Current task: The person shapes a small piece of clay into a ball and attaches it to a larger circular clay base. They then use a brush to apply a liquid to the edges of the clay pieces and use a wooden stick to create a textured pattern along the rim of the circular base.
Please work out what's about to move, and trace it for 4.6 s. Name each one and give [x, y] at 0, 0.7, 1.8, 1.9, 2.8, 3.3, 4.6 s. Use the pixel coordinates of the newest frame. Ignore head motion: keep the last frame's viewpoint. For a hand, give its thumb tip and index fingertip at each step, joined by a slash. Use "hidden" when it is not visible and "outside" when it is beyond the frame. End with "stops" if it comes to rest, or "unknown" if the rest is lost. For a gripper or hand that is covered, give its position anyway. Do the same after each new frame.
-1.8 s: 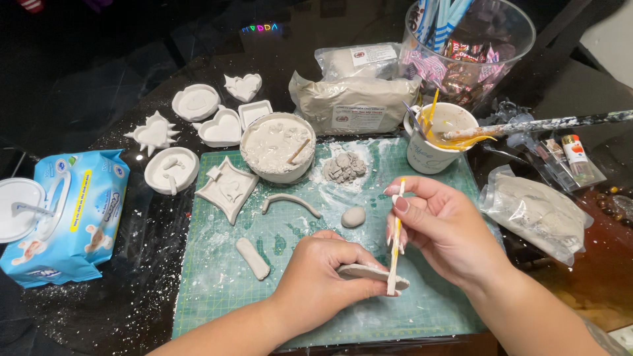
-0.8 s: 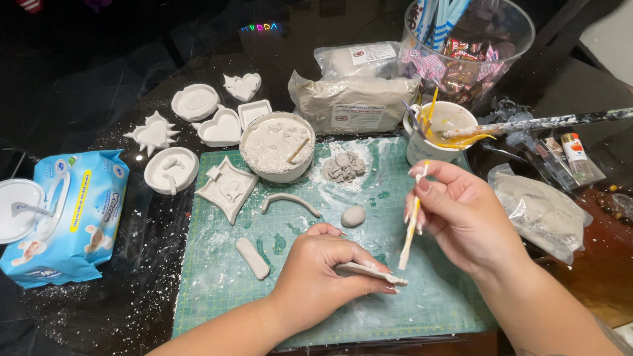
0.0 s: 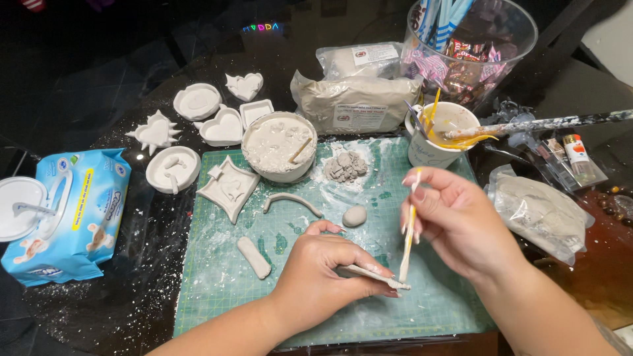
round flat clay disc: [374, 276] [376, 281] [379, 288] [378, 288] [379, 288] [379, 288] [376, 283]
thin yellow brush: [410, 226] [410, 222] [405, 231] [414, 228] [410, 237] [410, 223] [423, 223]
right hand: [411, 193]/[406, 186] [413, 190]/[406, 180] [405, 201]/[399, 191] [416, 195]/[409, 186] [410, 210]/[403, 199] [413, 191]/[409, 185] [434, 192]/[427, 180]

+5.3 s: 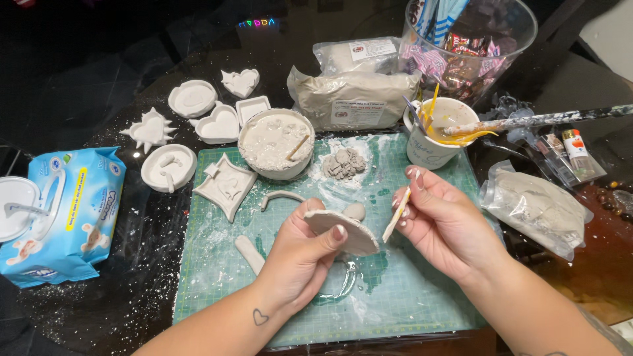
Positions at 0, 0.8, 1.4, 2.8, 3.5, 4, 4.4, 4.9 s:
round flat clay disc: [341, 232] [326, 221] [247, 177] [270, 197] [301, 211] stops
thin yellow brush: [401, 208] [408, 204] [417, 198] [370, 172] [388, 209] [397, 212] [398, 204] [385, 209]
long curved clay strip: [287, 194] [287, 194] [287, 194] [333, 163] [345, 172] [358, 172] [354, 174] [340, 180]
left hand: [343, 231]/[318, 228] [340, 212]/[325, 204] [249, 158]/[241, 147] [285, 174]/[265, 177] [319, 189]/[307, 189] [313, 195]/[311, 182] [314, 198]/[304, 187] [317, 199]/[304, 194]
right hand: [411, 183]/[410, 179] [415, 182]/[416, 172] [422, 182]/[418, 177] [348, 178]/[361, 178] [347, 171]/[352, 187] [367, 187]/[349, 178] [357, 192]/[348, 176] [342, 203]/[342, 177]

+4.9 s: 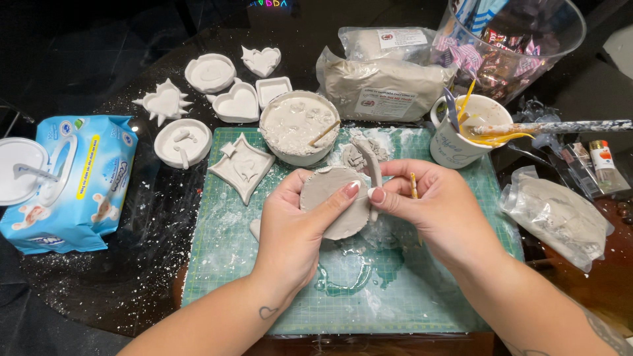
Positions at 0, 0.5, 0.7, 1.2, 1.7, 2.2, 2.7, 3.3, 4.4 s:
long curved clay strip: [374, 172] [371, 178] [370, 177] [366, 180] [366, 182] [369, 185] [370, 187] [366, 186] [365, 185]
left hand: [351, 189]/[336, 183] [355, 192]/[338, 186] [355, 191]/[335, 186] [353, 189]/[330, 186] [355, 193]/[334, 187] [357, 195]/[340, 171] [360, 201]/[350, 165] [358, 197]/[345, 165] [356, 195]/[344, 163]
right hand: [372, 195]/[372, 169] [370, 201]/[366, 174] [371, 201]/[366, 171] [368, 204]/[364, 176] [368, 206]/[360, 166] [371, 213]/[359, 169] [375, 217]/[361, 174] [372, 216]/[360, 170] [370, 215]/[357, 170]

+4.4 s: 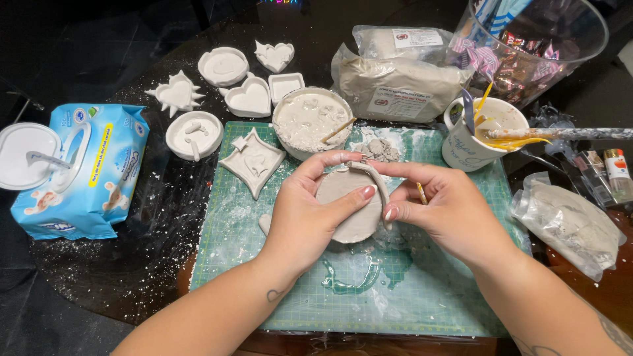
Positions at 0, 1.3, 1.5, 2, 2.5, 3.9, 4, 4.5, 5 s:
thin yellow brush: [423, 200] [424, 197] [423, 197] [421, 199] [419, 201] [411, 213] [410, 213] [410, 212] [416, 212]
left hand: [371, 192]/[359, 159] [369, 191]/[355, 158] [369, 190]/[354, 158] [368, 190]/[354, 158] [369, 190]/[355, 158] [364, 185]/[348, 152] [363, 186]/[348, 152] [365, 188]/[352, 158] [369, 192]/[355, 160]
right hand: [382, 213]/[370, 168] [387, 224]/[369, 167] [385, 223]/[368, 166] [382, 217]/[365, 163] [379, 214]/[364, 163] [374, 231]/[364, 156] [374, 229]/[365, 156] [377, 215]/[362, 161] [380, 222]/[368, 159]

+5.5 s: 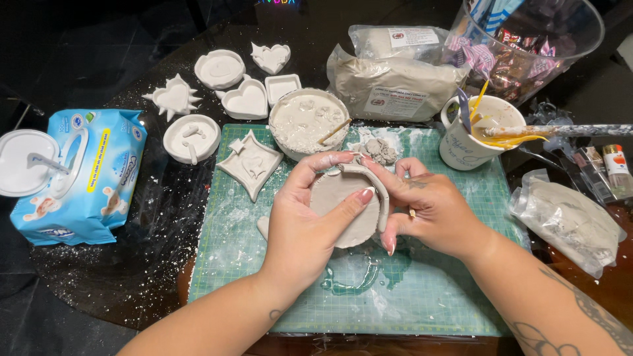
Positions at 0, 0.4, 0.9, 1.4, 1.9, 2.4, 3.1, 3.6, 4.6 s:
round flat clay disc: [344, 209] [342, 206] [340, 207] [336, 205] [335, 201] [346, 207] [352, 215] [353, 216] [314, 184]
thin yellow brush: [412, 214] [406, 218] [403, 220] [402, 222] hidden hidden [420, 201] [420, 210] [424, 190]
long curved clay strip: [380, 187] [376, 184] [374, 183] [370, 184] [354, 167] [364, 175] [366, 177] [367, 179] [380, 155]
left hand: [367, 193]/[349, 162] [362, 190]/[345, 157] [361, 189]/[341, 156] [357, 188]/[340, 156] [355, 183]/[337, 154] [366, 192]/[350, 162] [374, 198]/[363, 169] [375, 200]/[365, 171] [332, 165]/[307, 131]
right hand: [377, 222]/[363, 164] [374, 219]/[363, 160] [373, 218]/[365, 161] [371, 217]/[364, 156] [376, 205]/[354, 156] [378, 194]/[363, 168] [380, 189]/[372, 184] [382, 187]/[371, 173] [390, 165]/[393, 163]

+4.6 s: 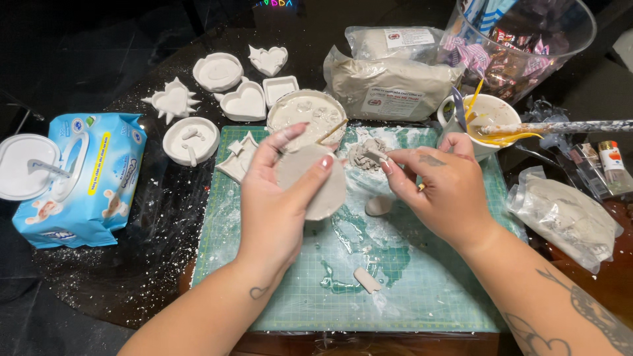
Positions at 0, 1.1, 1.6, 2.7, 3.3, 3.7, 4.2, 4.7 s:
round flat clay disc: [312, 182] [307, 178] [290, 167] [290, 173] [306, 179] [301, 191] [282, 203] [308, 241]
thin yellow brush: [420, 187] hidden hidden hidden hidden hidden [434, 185] [433, 187]
left hand: [329, 163]/[304, 130] [322, 156]/[298, 124] [300, 144]/[273, 115] [304, 150]/[272, 118] [327, 166]/[302, 129] [326, 183]/[322, 147] [305, 202]/[289, 180] [327, 247]/[331, 208]
right hand: [387, 163]/[390, 161] [335, 218]/[342, 212] [326, 197]/[324, 194] [321, 200]/[308, 190] [323, 200]/[315, 209] [354, 196]/[361, 185] [387, 204]/[396, 195] [387, 209]/[394, 200]

